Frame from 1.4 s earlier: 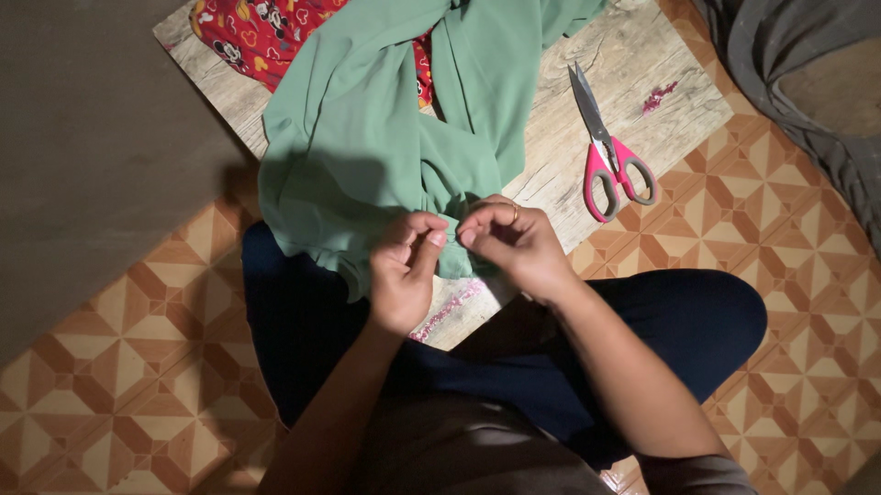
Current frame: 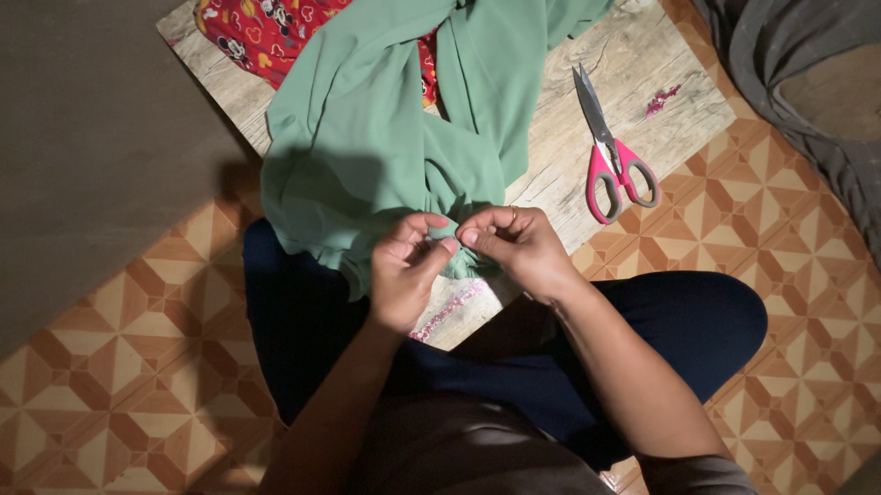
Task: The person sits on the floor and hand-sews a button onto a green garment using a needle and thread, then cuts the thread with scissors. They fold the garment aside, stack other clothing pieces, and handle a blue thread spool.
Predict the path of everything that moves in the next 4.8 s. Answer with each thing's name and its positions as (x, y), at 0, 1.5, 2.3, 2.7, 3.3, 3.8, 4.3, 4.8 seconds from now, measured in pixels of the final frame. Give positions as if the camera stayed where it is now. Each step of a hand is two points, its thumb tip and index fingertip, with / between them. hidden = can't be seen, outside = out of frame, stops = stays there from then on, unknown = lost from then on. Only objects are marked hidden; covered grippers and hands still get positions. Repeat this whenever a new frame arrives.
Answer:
left hand: (453, 245)/(448, 226) (447, 245)/(447, 224) (448, 243)/(448, 224) (446, 244)/(444, 225) (447, 244)/(444, 226) (444, 244)/(442, 227) (439, 243)/(437, 224) (435, 243)/(438, 224)
right hand: (467, 236)/(462, 238) (478, 242)/(464, 236) (465, 244)/(462, 241) (462, 249)/(460, 244) (460, 248)/(458, 245) (464, 245)/(469, 252) (468, 240)/(469, 245) (643, 171)/(650, 171)

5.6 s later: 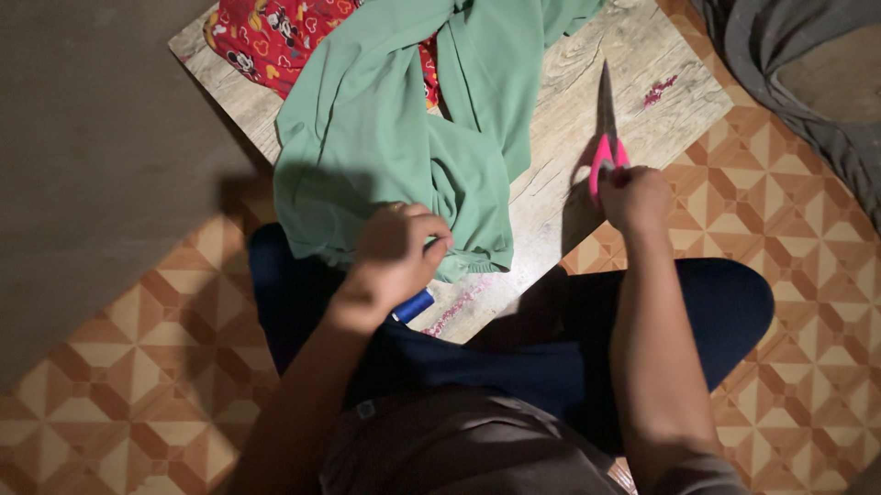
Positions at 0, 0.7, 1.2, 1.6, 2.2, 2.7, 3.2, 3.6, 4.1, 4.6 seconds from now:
green garment: (410, 138) (410, 138) (410, 138) (410, 138) (410, 138) (410, 138) (410, 138) (410, 138) (420, 126) (435, 103)
pink-handled scissors: (608, 144) (537, 319) (545, 354) (501, 329) (484, 307) (555, 260) (628, 192) (613, 155) (602, 144) (626, 140)
left hand: (453, 243)/(445, 240) (438, 241)/(436, 243) (425, 237)/(433, 234) (432, 249)/(436, 243) (435, 253)/(442, 253) (445, 209)/(444, 205) (535, 167)/(536, 172) (507, 144)/(502, 135) (473, 279)/(453, 253) (462, 242)/(434, 205)
right hand: (600, 174)/(616, 181) (564, 357)/(581, 323) (571, 405)/(533, 372) (519, 372)/(497, 364) (494, 340)/(481, 349) (564, 304)/(547, 298) (606, 218)/(617, 236) (602, 183)/(619, 194) (592, 171)/(609, 177) (506, 216)/(492, 192)

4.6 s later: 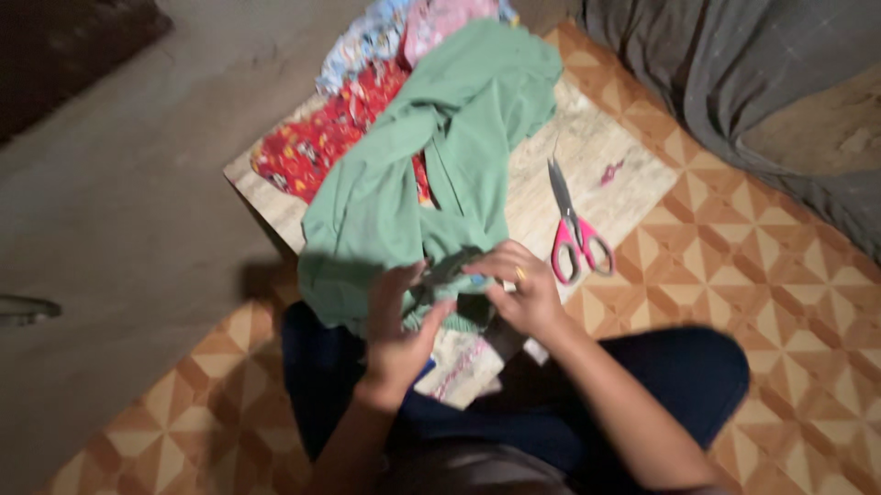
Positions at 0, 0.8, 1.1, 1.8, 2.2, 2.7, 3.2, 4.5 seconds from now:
left hand: (445, 307)/(419, 277) (419, 288)/(415, 271) (352, 236)/(349, 237) (464, 280)/(460, 270) (479, 285)/(478, 275) (475, 301)/(466, 284) (474, 312)/(467, 295) (471, 318)/(468, 297)
right hand: (482, 282)/(468, 263) (523, 272)/(505, 252) (563, 231)/(571, 217) (507, 287)/(503, 286) (501, 285)/(506, 282) (497, 293)/(498, 285) (495, 298)/(477, 264) (485, 317)/(490, 302)

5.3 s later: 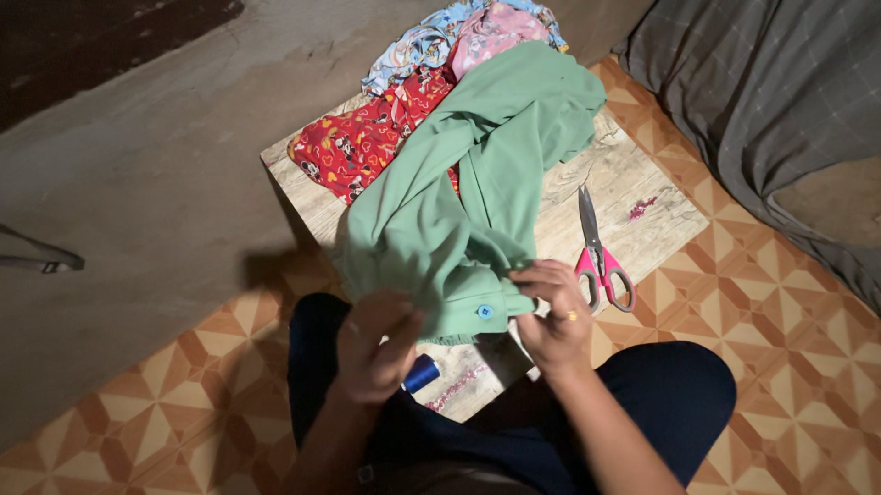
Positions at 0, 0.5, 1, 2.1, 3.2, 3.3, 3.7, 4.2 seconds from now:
left hand: (421, 323)/(422, 317) (449, 332)/(453, 315) (456, 337)/(454, 337) (484, 356)/(486, 352) (442, 317)/(449, 309) (425, 307)/(429, 300) (422, 326)/(422, 318) (404, 332)/(417, 317)
right hand: (510, 294)/(526, 290) (516, 302)/(524, 294) (517, 311)/(529, 303) (497, 361)/(526, 337) (516, 328)/(531, 320) (517, 311)/(528, 306) (532, 293)/(543, 297) (529, 290)/(536, 285)

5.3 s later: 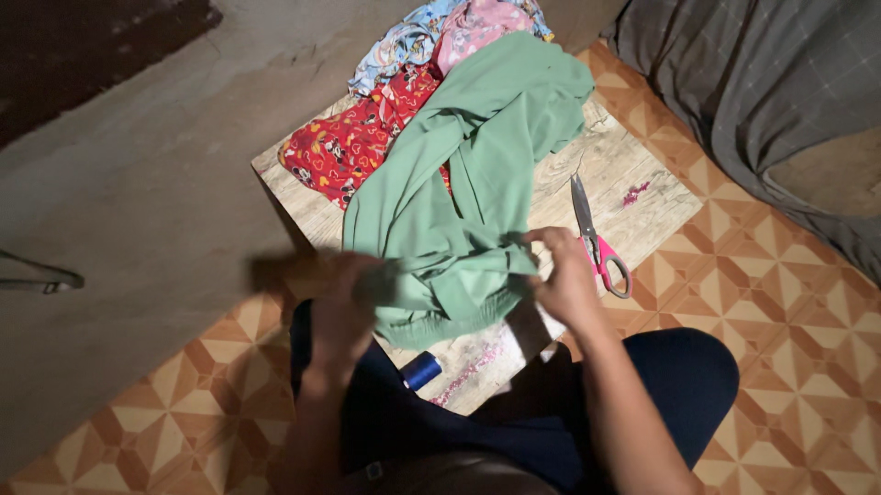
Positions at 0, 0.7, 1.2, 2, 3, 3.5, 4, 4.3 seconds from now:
green garment: (454, 195) (449, 205) (464, 201) (458, 132) (308, 204) (368, 234) (356, 243) (326, 276)
left hand: (366, 291)/(377, 265) (282, 301)/(288, 276) (349, 288)/(350, 241) (393, 78)/(358, 34) (161, 187)/(154, 133) (331, 261)/(309, 239) (271, 229)/(272, 201) (270, 278)/(275, 255)
right hand: (529, 275)/(528, 238) (613, 251)/(594, 222) (495, 160)/(505, 178) (400, 274)/(401, 237) (492, 162)/(471, 162) (367, 175)/(339, 180) (442, 220)/(452, 198) (369, 254)/(353, 239)

